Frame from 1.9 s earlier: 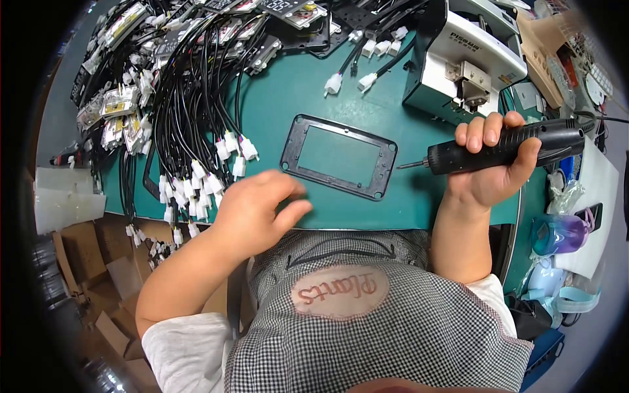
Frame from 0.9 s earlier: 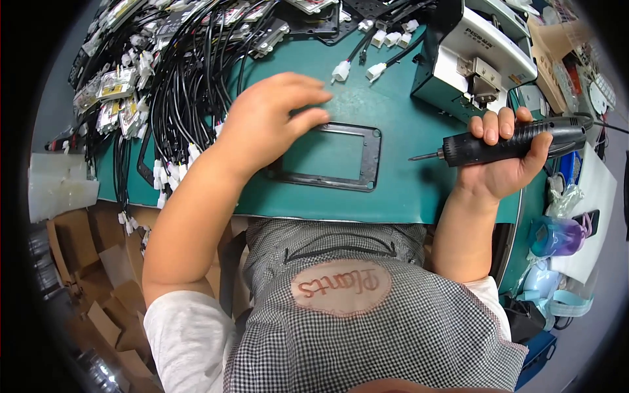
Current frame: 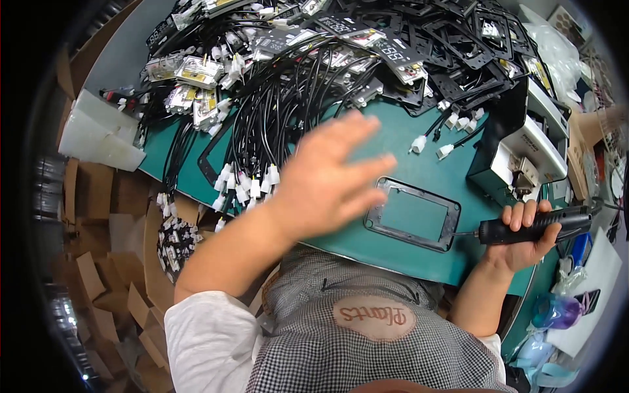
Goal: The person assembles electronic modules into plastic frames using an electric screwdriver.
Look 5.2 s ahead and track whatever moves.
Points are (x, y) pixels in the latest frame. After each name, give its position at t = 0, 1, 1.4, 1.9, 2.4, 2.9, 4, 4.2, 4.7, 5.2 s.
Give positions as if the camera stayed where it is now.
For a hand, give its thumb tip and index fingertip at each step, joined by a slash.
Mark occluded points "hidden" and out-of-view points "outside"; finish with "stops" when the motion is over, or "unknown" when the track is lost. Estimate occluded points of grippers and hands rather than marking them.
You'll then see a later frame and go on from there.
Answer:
black electric screwdriver: (533, 226) (531, 220) (533, 224) (536, 223) (541, 223) (553, 236) (558, 224) (552, 220) (545, 227) (593, 230)
black plastic frame: (413, 214) (413, 214) (413, 214) (413, 214) (417, 216) (421, 213) (438, 222) stops
white display module with cables: hidden outside (163, 53) (393, 191) (421, 215) (421, 212) (435, 220) stops
left hand: (374, 194)/(384, 159) outside (104, 35)/(126, 19) (360, 212)/(380, 162) (392, 230)/(414, 212) (389, 226)/(411, 208) (405, 234)/(426, 213) stops
right hand: (558, 230)/(545, 203) (552, 221)/(538, 198) (555, 222)/(542, 201) (562, 222)/(549, 205) (569, 225)/(556, 205) (578, 252)/(569, 218) (581, 286)/(555, 191) (565, 258)/(536, 189) (529, 257)/(513, 193) (599, 267)/(592, 196)

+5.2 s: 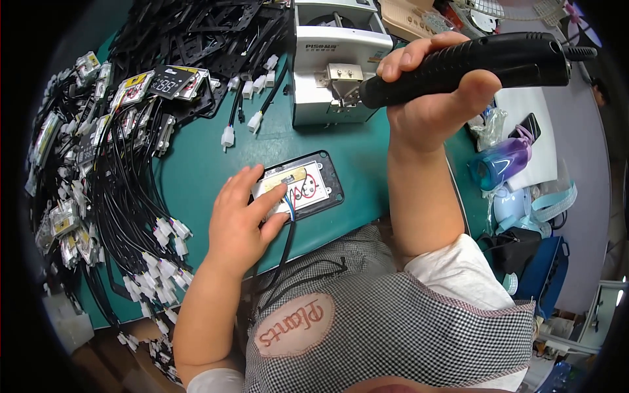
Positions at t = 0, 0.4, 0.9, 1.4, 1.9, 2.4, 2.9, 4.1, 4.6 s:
black electric screwdriver: (462, 69) (427, 49) (446, 56) (428, 103) (407, 148) (411, 140) (439, 73) (419, 186) (397, 199)
black plastic frame: (297, 187) (297, 187) (297, 187) (297, 187) (297, 187) (297, 187) (297, 187) (280, 198) (275, 202)
white display module with cables: (291, 187) (291, 187) (291, 187) (291, 187) (291, 187) (291, 187) (291, 187) (282, 194) (279, 197)
left hand: (281, 218)/(281, 189) (278, 219)/(280, 190) (276, 218)/(278, 189) (277, 218)/(279, 189) (278, 216)/(280, 188) (279, 217)/(278, 190) (278, 219)/(279, 190) (284, 215)/(286, 207) (282, 230)/(293, 241)
right hand: (505, 100)/(435, 37) (458, 56)/(399, 23) (479, 121)/(426, 40) (496, 157)/(387, 79) (424, 200)/(350, 128) (442, 182)/(364, 123) (492, 77)/(424, 40) (509, 238)/(435, 152) (501, 241)/(412, 165)

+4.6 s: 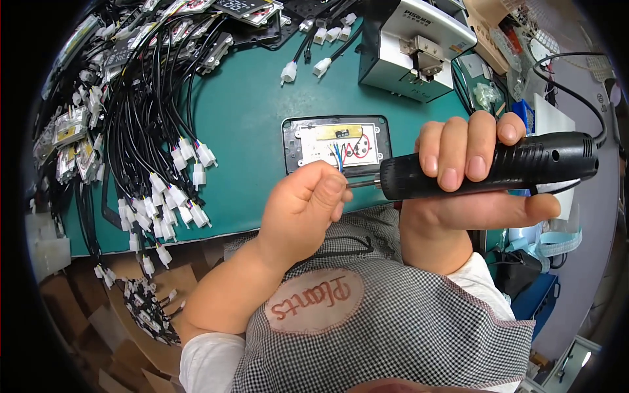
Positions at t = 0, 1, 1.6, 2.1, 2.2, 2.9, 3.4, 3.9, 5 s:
black electric screwdriver: (488, 165) (405, 130) (491, 136) (504, 125) (510, 117) (475, 84) (452, 90) (460, 84) (461, 81)
black plastic frame: (336, 146) (311, 123) (339, 144) (330, 149) (278, 163) hidden hidden hidden hidden
white display module with cables: (337, 144) (310, 131) (340, 145) (330, 149) (275, 165) hidden hidden hidden hidden
black plastic frame: hidden hidden hidden hidden hidden hidden hidden outside (318, 159)
left hand: (338, 177)/(342, 193) (305, 169)/(301, 144) (333, 175)/(328, 124) (326, 183)/(316, 126) (275, 172)/(227, 114) (91, 295)/(85, 297) (140, 113)/(133, 103) outside (314, 135)/(307, 125)
right hand: (558, 227)/(518, 136) (420, 234)/(323, 117) (554, 203)/(494, 90) (567, 172)/(513, 75) (571, 165)/(516, 73) (530, 108)/(463, 46) (408, 109)/(415, 73) (394, 106)/(415, 72) (422, 86)/(430, 67)

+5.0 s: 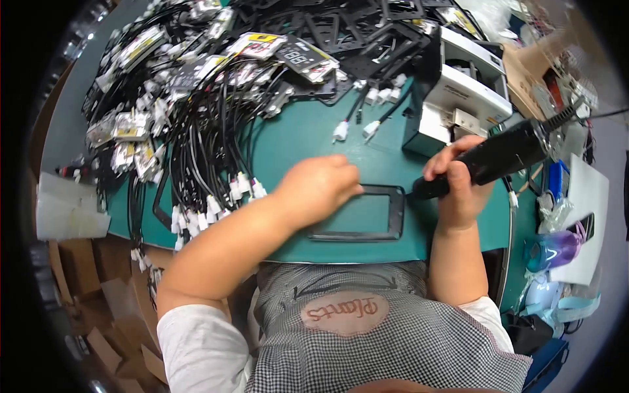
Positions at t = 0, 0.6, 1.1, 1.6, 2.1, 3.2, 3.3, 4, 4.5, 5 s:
black electric screwdriver: (486, 159) (484, 157) (467, 147) (447, 125) (486, 145) (499, 163) (524, 177) (546, 172) (512, 203) (529, 206)
black plastic frame: (356, 212) (358, 215) (358, 215) (358, 215) (358, 215) (369, 209) (370, 209) (387, 218) stops
white display module with cables: (257, 45) (259, 44) (260, 50) (193, 67) (83, 129) (366, 207) (367, 206) (385, 216) stops
left hand: (356, 190)/(350, 181) (248, 60)/(252, 20) (238, 70)/(257, 32) unknown
right hand: (450, 165)/(461, 142) (448, 165)/(458, 141) (425, 157)/(430, 161) (417, 156)/(431, 121) (453, 146)/(456, 129) (468, 152)/(474, 138) (509, 175)/(506, 149) (546, 213)/(530, 139) (457, 213)/(492, 160) (510, 218)/(521, 164)

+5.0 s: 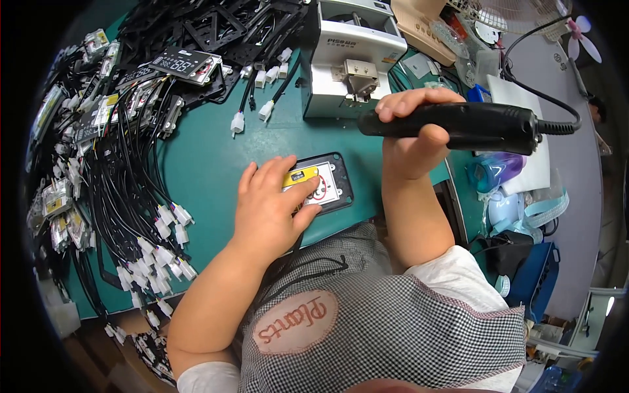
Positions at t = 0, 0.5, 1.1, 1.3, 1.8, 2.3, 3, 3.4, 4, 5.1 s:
black electric screwdriver: (452, 125) (476, 150) (489, 153) (495, 152) (497, 169) (511, 173) (457, 184) (436, 174) (428, 163) (413, 114)
left hand: (312, 210)/(314, 184) (325, 185)/(323, 166) (271, 165)/(270, 156) (255, 150)/(260, 158) (269, 172)/(280, 184) (266, 176)/(280, 197) (294, 209)/(293, 183) (284, 216)/(288, 195) stops
right hand: (434, 142)/(429, 88) (515, 207)/(470, 119) (492, 215)/(438, 116) (496, 215)/(443, 112) (504, 221)/(451, 131) (518, 230)/(460, 134) (505, 248)/(455, 150) (464, 239)/(405, 150) (455, 206)/(389, 143) (372, 150)/(370, 90)

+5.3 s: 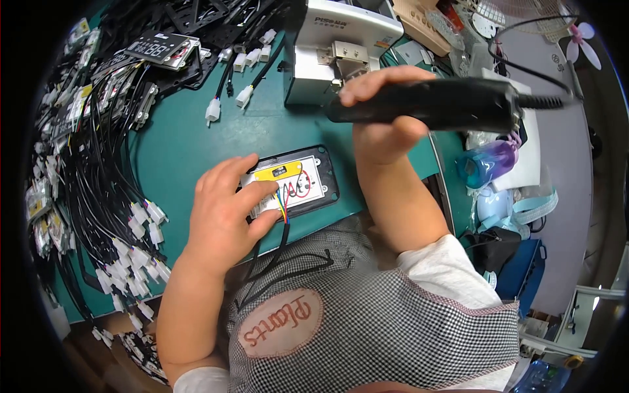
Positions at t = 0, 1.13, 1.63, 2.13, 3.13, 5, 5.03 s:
black electric screwdriver: (428, 104) (477, 124) (423, 21) outside (470, 59) (369, 146) (396, 143)
left hand: (268, 215)/(268, 189) (271, 211)/(269, 181) (270, 212)/(270, 179) (271, 211)/(269, 179) (272, 211)/(271, 178) (268, 212)/(262, 159) (268, 212)/(262, 159)
right hand: (417, 147)/(394, 71) (506, 192)/(481, 88) outside/(412, 6) outside (521, 104)/(459, 31) (450, 217)/(326, 128) (484, 209)/(369, 111)

